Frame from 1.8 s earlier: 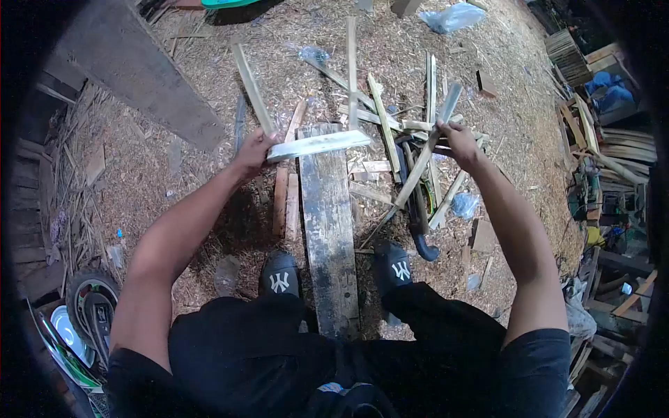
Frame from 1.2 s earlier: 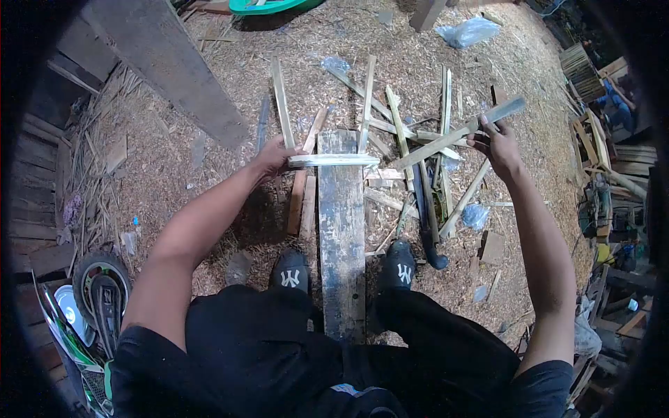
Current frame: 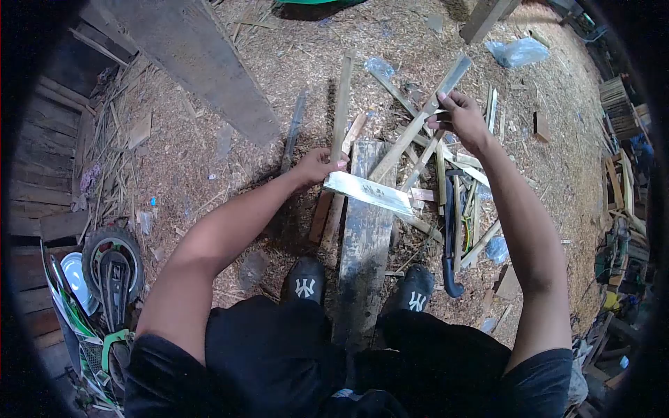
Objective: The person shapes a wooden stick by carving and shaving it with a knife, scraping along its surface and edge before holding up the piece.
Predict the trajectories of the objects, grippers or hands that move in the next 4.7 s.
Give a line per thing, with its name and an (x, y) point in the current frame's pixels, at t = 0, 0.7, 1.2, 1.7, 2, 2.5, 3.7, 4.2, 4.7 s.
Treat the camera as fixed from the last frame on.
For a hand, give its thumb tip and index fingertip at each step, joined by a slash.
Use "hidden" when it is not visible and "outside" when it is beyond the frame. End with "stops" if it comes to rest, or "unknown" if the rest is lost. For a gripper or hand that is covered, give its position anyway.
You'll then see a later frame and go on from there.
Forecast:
U-shaped bamboo slat frame: (368, 193) (359, 141) (353, 133) stops
flat bamboo stick: (420, 119) (482, 157) (440, 172) (437, 172) (443, 172) (427, 175) (376, 191) (379, 195) (361, 196)
machete with dark handle: (448, 235) (448, 235) (448, 235) (448, 235) (448, 235) (448, 235) (448, 235) (445, 238) (423, 212)
left hand: (345, 164)/(347, 162) (326, 123)/(328, 120) (320, 126)/(325, 121) (310, 124)/(310, 128) (301, 129)/(304, 132) (318, 152)/(320, 161) (335, 220)/(333, 212) (341, 224)/(348, 207) (321, 227)/(335, 201)
right hand: (438, 95)/(431, 101) (510, 132)/(501, 136) (453, 146)/(444, 148) (454, 149)/(440, 149) (464, 149)/(449, 147) (452, 152)/(438, 149) (477, 234)/(473, 232) (445, 274)/(461, 259) (431, 254)/(438, 252)

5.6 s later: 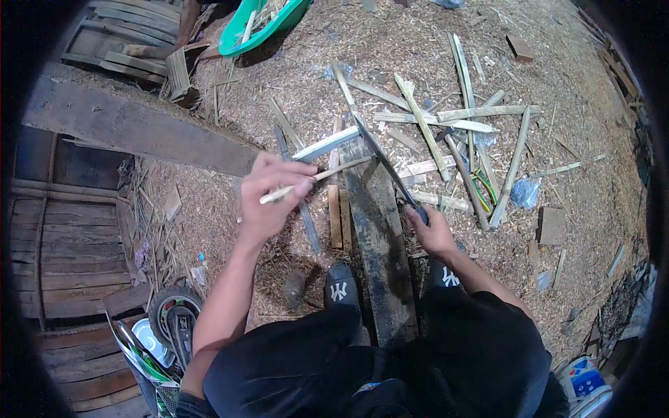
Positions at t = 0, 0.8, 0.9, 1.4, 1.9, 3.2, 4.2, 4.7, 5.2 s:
flat bamboo stick: (316, 178) (312, 166) (312, 172) (319, 187) (320, 191) (323, 192) (325, 196) stops
machete with dark handle: (388, 167) (374, 171) (374, 170) (374, 181) (380, 171) (378, 183) (387, 174) (390, 156) (395, 169)
left hand: (305, 175)/(305, 169) (230, 164)/(262, 193) (236, 168)/(264, 197) (242, 186)/(267, 212) (269, 187)/(273, 216) (273, 193)/(270, 220) (282, 199)/(275, 224) (284, 203)/(278, 225) (286, 204)/(281, 226)
right hand: (409, 210)/(416, 222) (395, 209)/(405, 218) (395, 207)/(405, 214) (393, 214)/(404, 222) (398, 213)/(408, 221) (399, 217)/(410, 225) (405, 211)/(410, 217) stops

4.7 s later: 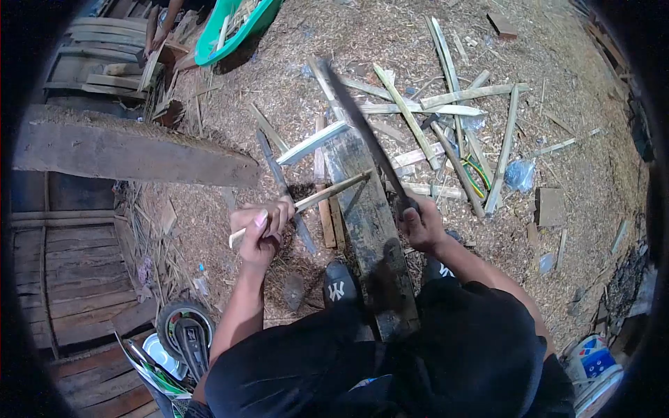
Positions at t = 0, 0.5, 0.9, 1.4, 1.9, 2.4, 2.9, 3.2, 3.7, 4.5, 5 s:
flat bamboo stick: (304, 204) (304, 204) (305, 203) (302, 205) (302, 206) (304, 206) (305, 209) (311, 209) (305, 214) stops
machete with dark handle: (374, 149) (382, 163) (389, 148) (368, 177) (369, 176) (378, 161) (380, 178) (383, 173) (371, 184) (371, 183) (380, 168)
left hand: (260, 216)/(261, 237) (262, 217)/(262, 238) (261, 215)/(260, 238) (261, 216)/(261, 237) (261, 219)/(261, 237) (263, 221)/(264, 239) (262, 223)/(271, 243) (241, 223)/(271, 244) (242, 238)/(269, 258) (255, 242)/(270, 261) (257, 242)/(270, 262)
right hand: (397, 209)/(400, 211) (395, 208)/(401, 214) (399, 205)/(398, 215) (391, 212)/(399, 222) (395, 208)/(406, 229) (399, 205)/(405, 222) (404, 211)/(406, 227) (400, 211)/(403, 224) (390, 211)/(401, 225) (394, 211)/(406, 223) (400, 203)/(408, 224)

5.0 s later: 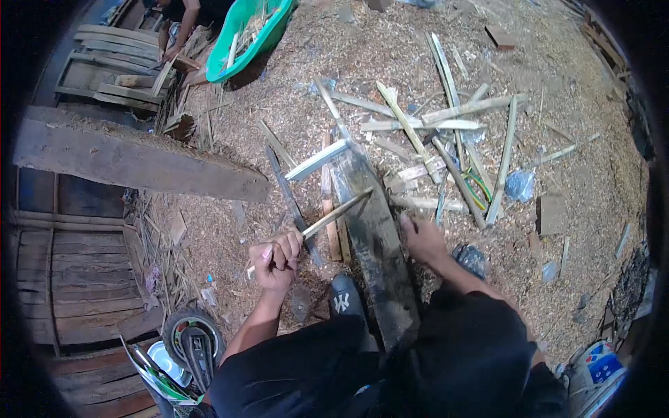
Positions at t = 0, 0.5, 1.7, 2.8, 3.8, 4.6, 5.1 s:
flat bamboo stick: (311, 229) (314, 230) (314, 229) (311, 230) (308, 205) (312, 223) (315, 227)
machete with dark handle: (383, 183) (384, 163) (380, 170) (380, 190) (385, 188) (396, 155) (404, 157)
left hand: (265, 250)/(277, 269) (273, 252)/(282, 271) (274, 254)/(281, 271) (271, 251)/(279, 268) (252, 213)/(277, 212) (246, 233)/(266, 253) (263, 247)/(274, 262)
right hand: (402, 216)/(410, 236) (403, 209)/(403, 217) (404, 209)/(407, 226) (402, 222)/(411, 239) (409, 222)/(409, 246) (417, 207)/(412, 224) (415, 214)/(408, 231)

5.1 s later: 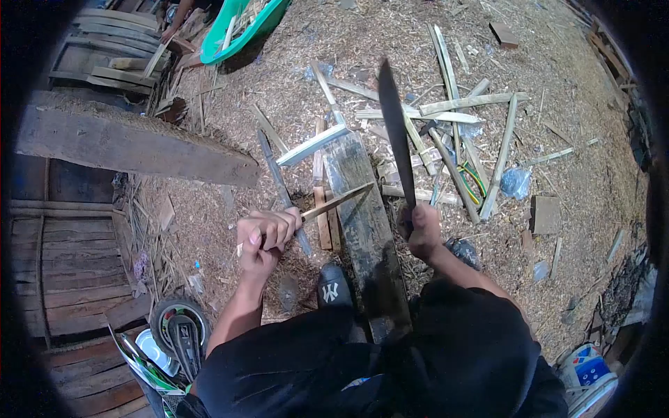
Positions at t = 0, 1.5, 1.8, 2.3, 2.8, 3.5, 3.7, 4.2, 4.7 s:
flat bamboo stick: (307, 214) (309, 219) (312, 219) (310, 217) (309, 196) (307, 205) (307, 207) (312, 208) (316, 209)
machete with dark handle: (400, 146) (377, 187) (384, 193) (367, 184) (378, 180) (368, 176) (375, 163) (369, 180) (384, 179)
left hand: (252, 235)/(263, 250) (265, 237)/(267, 250) (271, 242)/(271, 255) (263, 236)/(267, 249) (201, 223)/(265, 220) (216, 225)/(263, 236) (220, 229)/(264, 240) (232, 239)/(271, 244) (235, 240)/(270, 248)
right hand: (409, 205)/(401, 222) (400, 213)/(409, 234) (390, 217)/(401, 234) (390, 218)/(396, 241) (396, 226)/(399, 212) (389, 218)/(383, 190) (399, 214)/(395, 187) (393, 222)/(389, 194) (402, 224)/(400, 197)

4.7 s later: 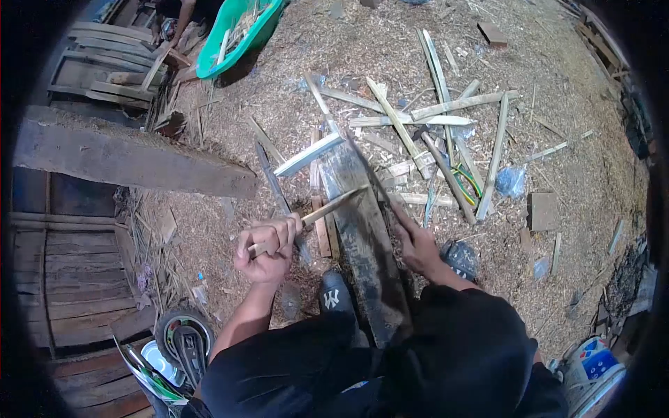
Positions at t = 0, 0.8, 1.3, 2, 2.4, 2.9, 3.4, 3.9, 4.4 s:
flat bamboo stick: (309, 217) (313, 221) (309, 220) (308, 220) (303, 214) (294, 211) (287, 219) stops
machete with dark handle: (377, 185) (382, 172) (367, 190) (370, 193) (369, 188) (365, 181) (377, 163) (362, 189) (368, 173)
left hand: (234, 249)/(268, 255) (248, 258)/(273, 260) (241, 254)/(269, 258) (243, 257)/(271, 258) (236, 239)/(270, 256) (239, 237)/(260, 251) (242, 247)/(264, 256) stops

